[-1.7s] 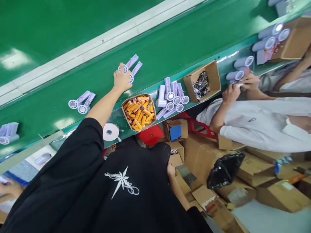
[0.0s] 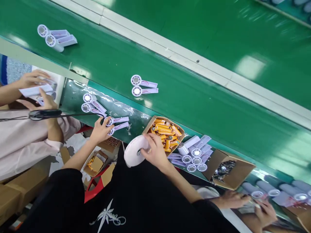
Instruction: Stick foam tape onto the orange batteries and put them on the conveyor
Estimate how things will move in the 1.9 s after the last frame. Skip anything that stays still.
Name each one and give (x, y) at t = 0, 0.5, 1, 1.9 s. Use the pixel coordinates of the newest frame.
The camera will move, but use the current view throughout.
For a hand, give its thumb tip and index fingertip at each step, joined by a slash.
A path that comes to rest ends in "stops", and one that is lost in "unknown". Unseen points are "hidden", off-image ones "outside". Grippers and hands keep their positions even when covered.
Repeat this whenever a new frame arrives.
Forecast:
white foam tape roll: (137, 151) (134, 152) (130, 162) (101, 151)
pair of lilac fan housings: (143, 85) (150, 89) (124, 111) (124, 130)
left hand: (109, 133)/(112, 128) (148, 95)/(149, 77) (127, 114)/(124, 97) (111, 154)/(108, 151)
right hand: (142, 146)/(141, 133) (139, 149)/(140, 139) (134, 158)/(137, 150) unknown

